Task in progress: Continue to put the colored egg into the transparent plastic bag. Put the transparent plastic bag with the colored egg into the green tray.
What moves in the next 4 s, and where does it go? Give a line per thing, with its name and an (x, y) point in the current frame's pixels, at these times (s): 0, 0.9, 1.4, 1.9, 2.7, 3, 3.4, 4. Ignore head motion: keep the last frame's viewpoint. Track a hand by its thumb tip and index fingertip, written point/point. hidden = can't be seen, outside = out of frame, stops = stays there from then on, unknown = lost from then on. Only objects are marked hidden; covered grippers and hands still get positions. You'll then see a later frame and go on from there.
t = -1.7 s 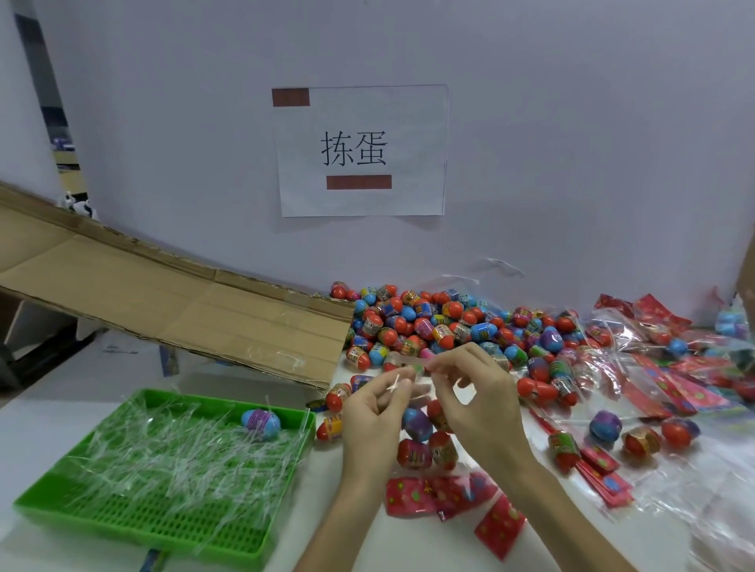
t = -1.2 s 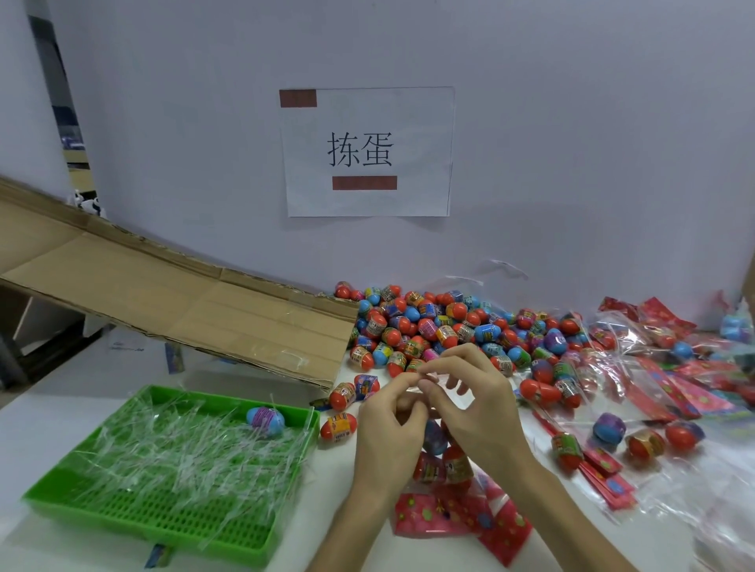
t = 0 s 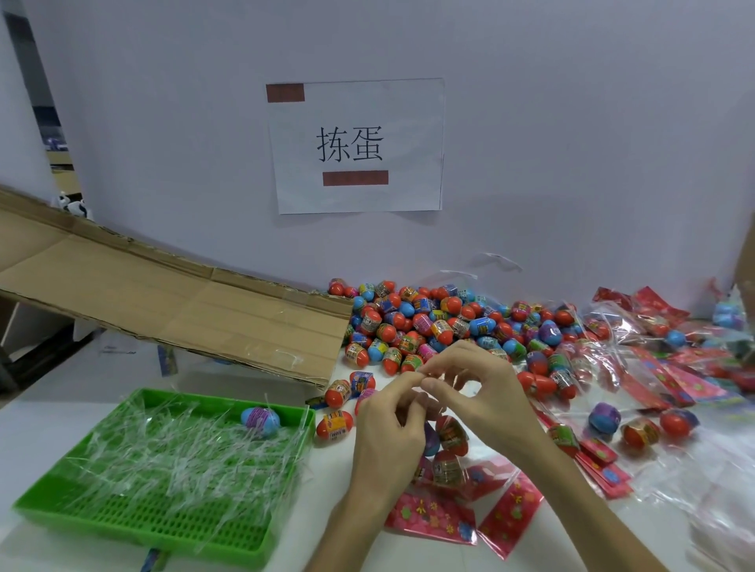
thin clear adhesive backing strip: hidden (433, 376) (500, 348) (433, 367) (270, 362) (171, 421) (178, 449) (170, 415)
left hand: (417, 391)/(443, 376) (422, 391)/(447, 375) (404, 392)/(414, 373) (418, 370)/(419, 352) (267, 361)/(270, 356) (161, 419)/(166, 417) (173, 443)/(187, 448) (154, 402)/(178, 390)
right hand: (423, 381)/(420, 374) (435, 370)/(436, 374) (539, 319)/(537, 318) (451, 355)/(447, 356) (451, 352)/(438, 351) (448, 355)/(435, 355) (453, 354)/(440, 353) (457, 353)/(442, 353)

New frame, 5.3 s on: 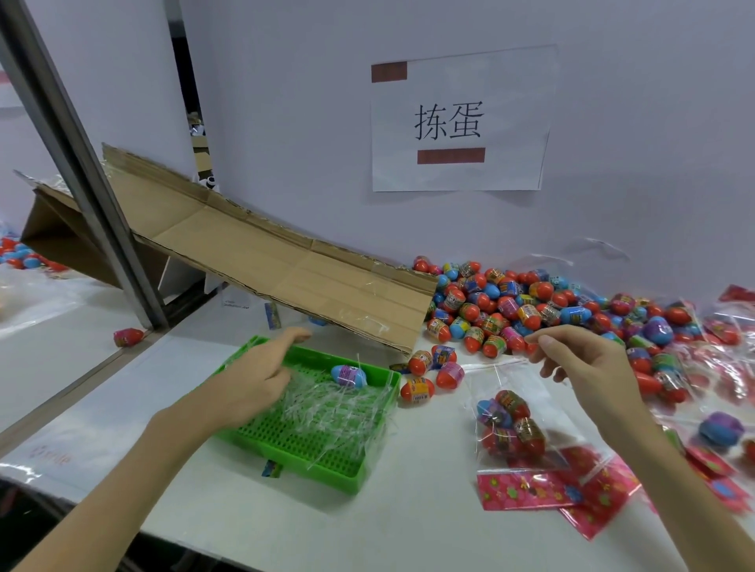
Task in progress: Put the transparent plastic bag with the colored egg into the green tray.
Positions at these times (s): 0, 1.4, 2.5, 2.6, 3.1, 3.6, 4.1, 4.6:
clear plastic bag filled with colored eggs: (517, 432) (513, 388) (497, 391) (499, 390) (507, 380) (504, 377) stops
left hand: (288, 364)/(315, 336) (477, 342)/(481, 349) (459, 344)/(470, 338) (461, 343)/(473, 338) (475, 347)/(485, 333) (480, 350)/(489, 331) (478, 346)/(488, 337) (479, 345)/(493, 330)
right hand: (545, 339)/(530, 340) (537, 333)/(534, 345) (518, 344)/(511, 341) (519, 347)/(511, 345) (530, 341)/(516, 334) (527, 350)/(515, 337) (530, 344)/(520, 332) (519, 346)/(525, 342)

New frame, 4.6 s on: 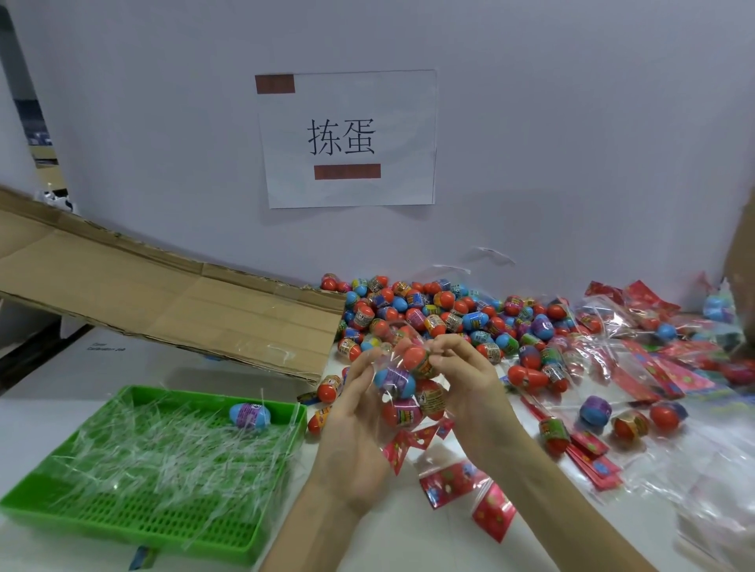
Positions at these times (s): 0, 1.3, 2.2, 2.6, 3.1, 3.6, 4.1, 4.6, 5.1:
clear plastic bag filled with colored eggs: (409, 390) (415, 405) (416, 402) (415, 399) (406, 391) (398, 384) (416, 374) (422, 384) (414, 380)
left hand: (380, 366)/(394, 348) (372, 368)/(384, 382) (393, 387)/(404, 357) (393, 389)/(397, 357) (393, 387)/(388, 346) (393, 383)/(378, 349) (394, 388)/(396, 380) (401, 397)/(395, 388) (389, 378)/(396, 361)
right hand: (421, 361)/(426, 357) (434, 367)/(448, 378) (444, 372)/(449, 378) (446, 357)/(440, 370) (420, 362)/(429, 360) (423, 364)/(424, 366) (439, 350)/(438, 343) (438, 359)/(450, 348) (439, 349)/(423, 342)

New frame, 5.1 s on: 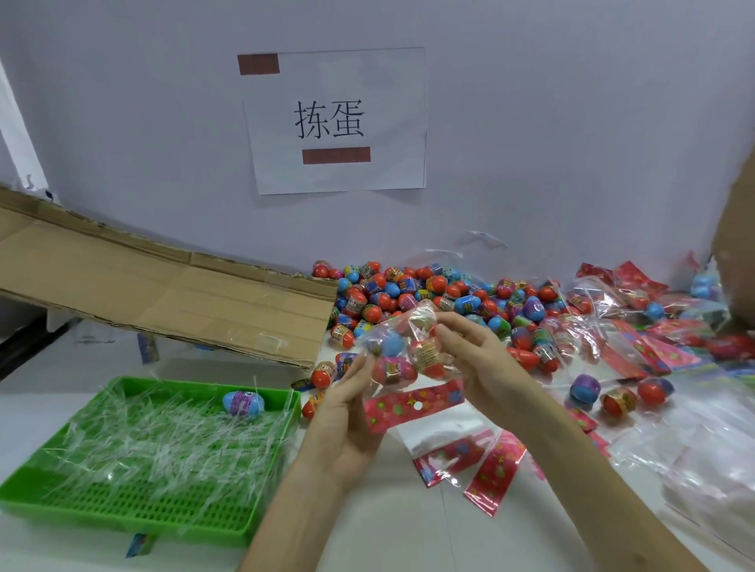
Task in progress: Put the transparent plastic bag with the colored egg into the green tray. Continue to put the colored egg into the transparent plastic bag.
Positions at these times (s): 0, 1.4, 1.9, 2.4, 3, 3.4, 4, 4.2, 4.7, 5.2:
clear plastic bag with red patterned header: (455, 446) (455, 446) (441, 406) (429, 382) (428, 406) (428, 416) (412, 437) (417, 434) (370, 393) (394, 358)
left hand: (381, 362)/(389, 346) (421, 414)/(421, 386) (404, 407)/(388, 354) (353, 340)/(401, 363) (390, 373)/(396, 375) (408, 376)/(404, 385) (408, 354)/(426, 378) (424, 379)/(438, 380) (362, 359)/(374, 350) (381, 362)/(380, 335)
right hand: (431, 332)/(415, 325) (419, 408)/(412, 373) (424, 378)/(416, 379) (419, 377)/(402, 332) (412, 355)/(418, 302) (422, 363)/(423, 334) (430, 371)/(424, 376) (431, 352)/(410, 346) (436, 342)/(441, 313) (448, 319)/(446, 307)

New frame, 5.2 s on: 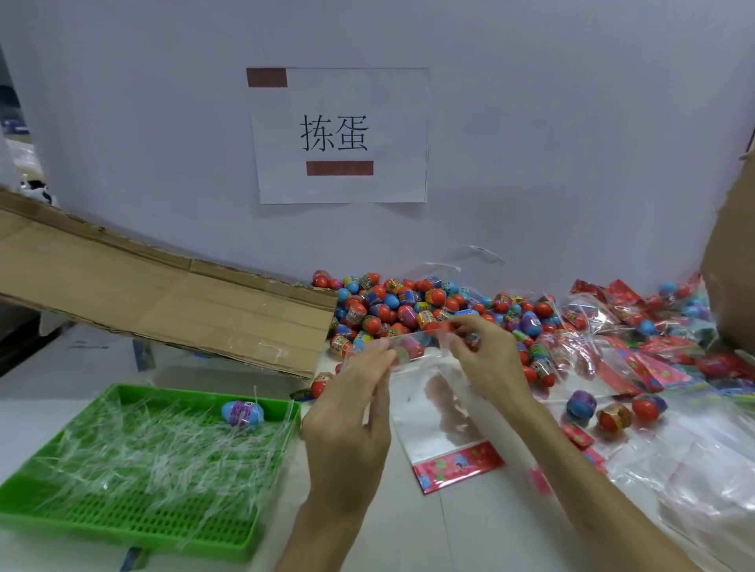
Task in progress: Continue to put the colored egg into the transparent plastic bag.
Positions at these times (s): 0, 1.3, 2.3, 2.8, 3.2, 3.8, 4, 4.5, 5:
clear plastic bag with red patterned header: (399, 372) (400, 385) (391, 386) (379, 378) (381, 379) (376, 370) (376, 369) (378, 373) (387, 382)
red toy egg with printed wrapper: hidden (419, 365) (396, 362) (383, 377) (372, 388) (359, 390) (359, 389) (364, 389) (375, 392)
red toy egg with green wrapper: hidden (453, 358) (417, 357) (377, 380) hidden hidden hidden hidden hidden
blue toy egg with green wrapper: hidden hidden hidden hidden hidden (474, 336) (467, 333) (466, 303) (423, 358)
red toy egg with green and gold wrapper: hidden hidden hidden hidden hidden hidden hidden (485, 319) (452, 363)
left hand: (386, 375)/(385, 348) (417, 384)/(402, 342) (410, 376)/(385, 339) (400, 376)/(378, 339) (392, 376)/(390, 353) (381, 371)/(372, 348) (382, 370)/(373, 348) (387, 372)/(383, 345) (397, 377)/(387, 345)
right hand: (448, 332)/(447, 320) (430, 365)/(419, 331) (426, 351)/(421, 338) (408, 363)/(383, 358) (420, 350)/(398, 347) (462, 341)/(468, 317) (458, 338)/(467, 325) (466, 296)/(468, 285) (430, 351)/(423, 337)

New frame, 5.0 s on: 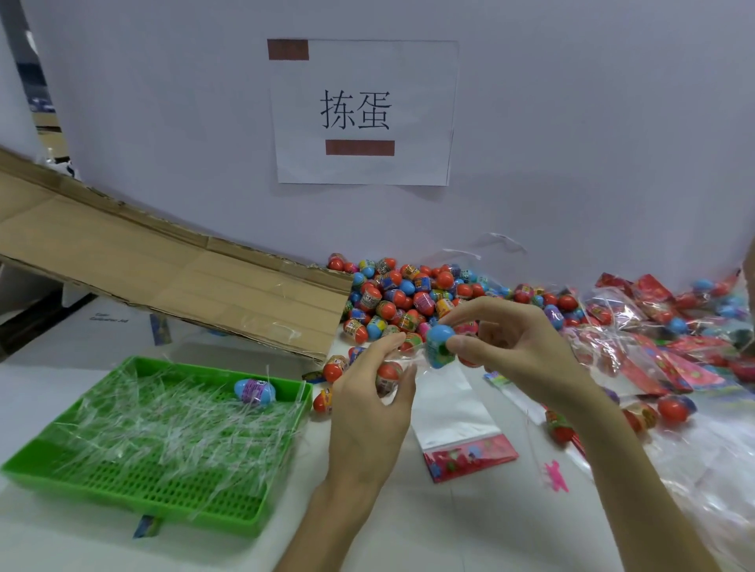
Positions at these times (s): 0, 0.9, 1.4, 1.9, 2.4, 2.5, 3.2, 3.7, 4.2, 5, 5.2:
clear plastic bag with red patterned header: (401, 368) (405, 370) (404, 373) (408, 372) (404, 374) (403, 373) (378, 351) (424, 361) (428, 369) (427, 382) (440, 378)
red toy egg with printed wrapper: (388, 377) (393, 382) (391, 383) (395, 383) (394, 386) (393, 387) (401, 375) (407, 366) (410, 380) (403, 395) (414, 389)
red toy egg with green wrapper: hidden hidden hidden hidden hidden hidden hidden (437, 377) (438, 383) (440, 397) (457, 392)
blue toy egg with green wrapper: (440, 344) (431, 347) (421, 361) (419, 363) (411, 364) (409, 360) (376, 345) (420, 332) (418, 344) (416, 362) (431, 358)
red toy egg with green and gold wrapper: (471, 351) (478, 347) (471, 353) (462, 322) (432, 360) (420, 367) (367, 363) (445, 337) (449, 342) (447, 354) (456, 358)
left hand: (411, 364)/(402, 330) (418, 376)/(409, 328) (417, 379)/(409, 332) (420, 381)/(412, 337) (421, 377)/(411, 333) (420, 374)/(409, 334) (393, 360)/(357, 311) (403, 343)/(390, 320) (413, 356)/(411, 347) (424, 390)/(413, 387) (438, 373)/(428, 355)
right hand: (448, 338)/(441, 323) (444, 350)/(439, 330) (439, 360)/(425, 345) (455, 338)/(459, 305) (430, 364)/(433, 343) (422, 359)/(428, 351) (362, 376)/(394, 332) (448, 323)/(430, 319) (419, 328)/(426, 318) (417, 340)/(418, 336) (434, 326)/(434, 324)

